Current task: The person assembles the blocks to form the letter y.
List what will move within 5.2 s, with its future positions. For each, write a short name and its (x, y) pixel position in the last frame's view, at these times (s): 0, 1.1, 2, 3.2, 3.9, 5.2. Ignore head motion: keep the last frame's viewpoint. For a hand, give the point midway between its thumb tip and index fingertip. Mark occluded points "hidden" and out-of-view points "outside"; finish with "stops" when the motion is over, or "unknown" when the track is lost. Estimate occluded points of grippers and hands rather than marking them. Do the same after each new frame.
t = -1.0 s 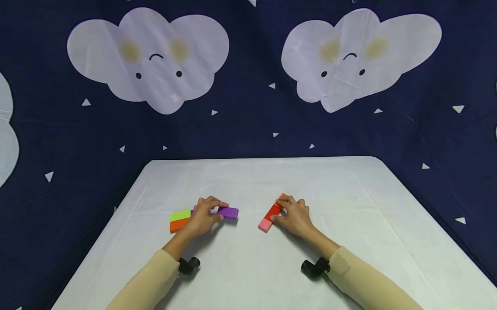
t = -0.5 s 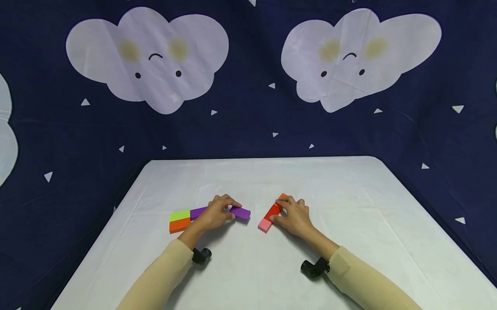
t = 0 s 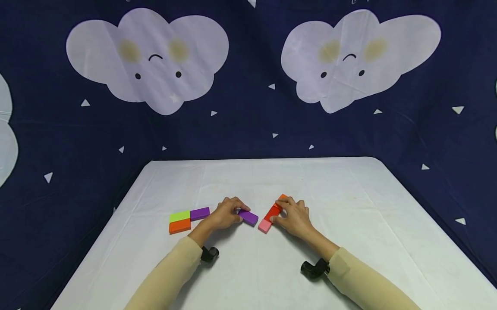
left hand: (246, 216) (248, 212) (250, 213) (252, 212) (235, 209) (178, 226)

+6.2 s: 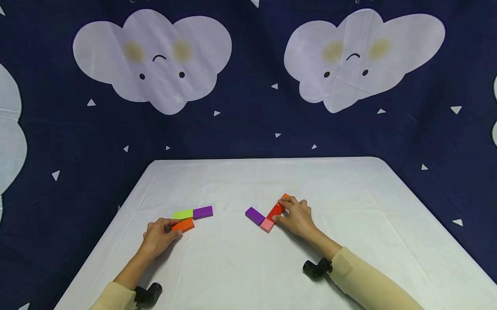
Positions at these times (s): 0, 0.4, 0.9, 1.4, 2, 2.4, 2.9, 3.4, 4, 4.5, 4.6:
orange block: (183, 226) (183, 226) (192, 217) (217, 207) (233, 206) (237, 206) (239, 207) stops
left hand: (180, 228) (179, 229) (191, 216) (214, 207) (231, 204) (234, 204) (236, 204) (234, 201) (236, 203) (239, 201) (240, 200)

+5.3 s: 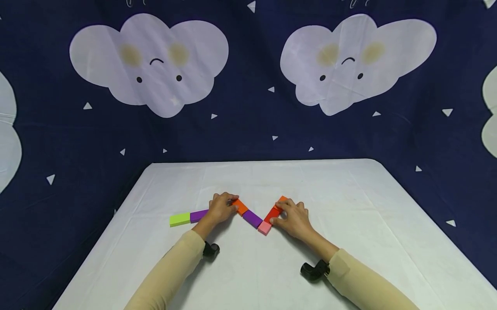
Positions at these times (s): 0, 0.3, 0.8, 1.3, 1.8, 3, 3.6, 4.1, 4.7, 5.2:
lime green block: (180, 220) (180, 220) (180, 220) (180, 220) (181, 219) (180, 215) (212, 226) (234, 235) (248, 240) (250, 241)
left hand: (238, 202) (238, 201) (221, 198) (189, 207) (179, 217) (178, 217) (211, 227) (234, 237) (249, 242) (252, 243)

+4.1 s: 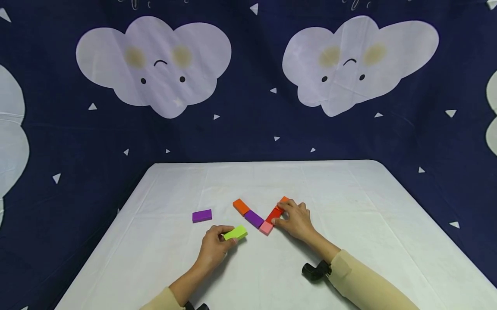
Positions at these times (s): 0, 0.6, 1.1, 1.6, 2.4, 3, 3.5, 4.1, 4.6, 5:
lime green block: (236, 233) (250, 239) (252, 239) (252, 239) (253, 241) (253, 241) (257, 241) stops
left hand: (236, 236) (251, 241) (253, 242) (251, 239) (248, 239) (251, 242) (255, 243) stops

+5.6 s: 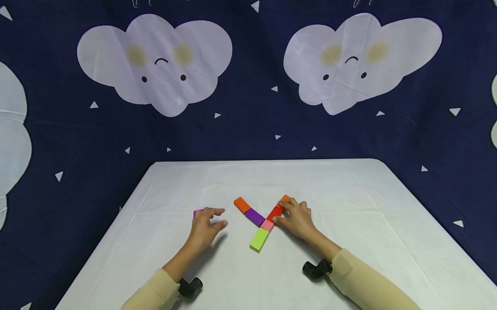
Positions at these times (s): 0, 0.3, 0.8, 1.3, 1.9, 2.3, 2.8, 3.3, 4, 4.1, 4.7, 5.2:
purple block: (198, 213) (198, 213) (198, 213) (203, 213) (203, 213) (206, 216) (219, 228) (233, 246) (238, 253) stops
left hand: (225, 218) (212, 211) (203, 210) (202, 212) (202, 214) (205, 216) (218, 230) (233, 248) (239, 254) stops

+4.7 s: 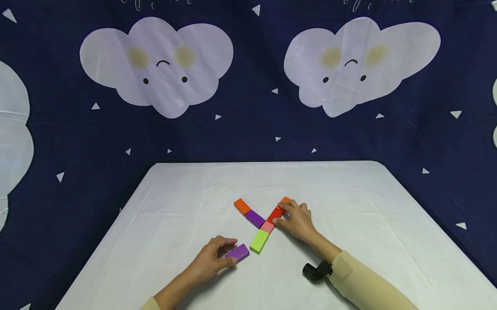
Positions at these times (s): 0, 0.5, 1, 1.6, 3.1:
purple block: (237, 254) (238, 254) (239, 255) (245, 260) hidden
left hand: (238, 252) (237, 253) (239, 256) (246, 262) unknown

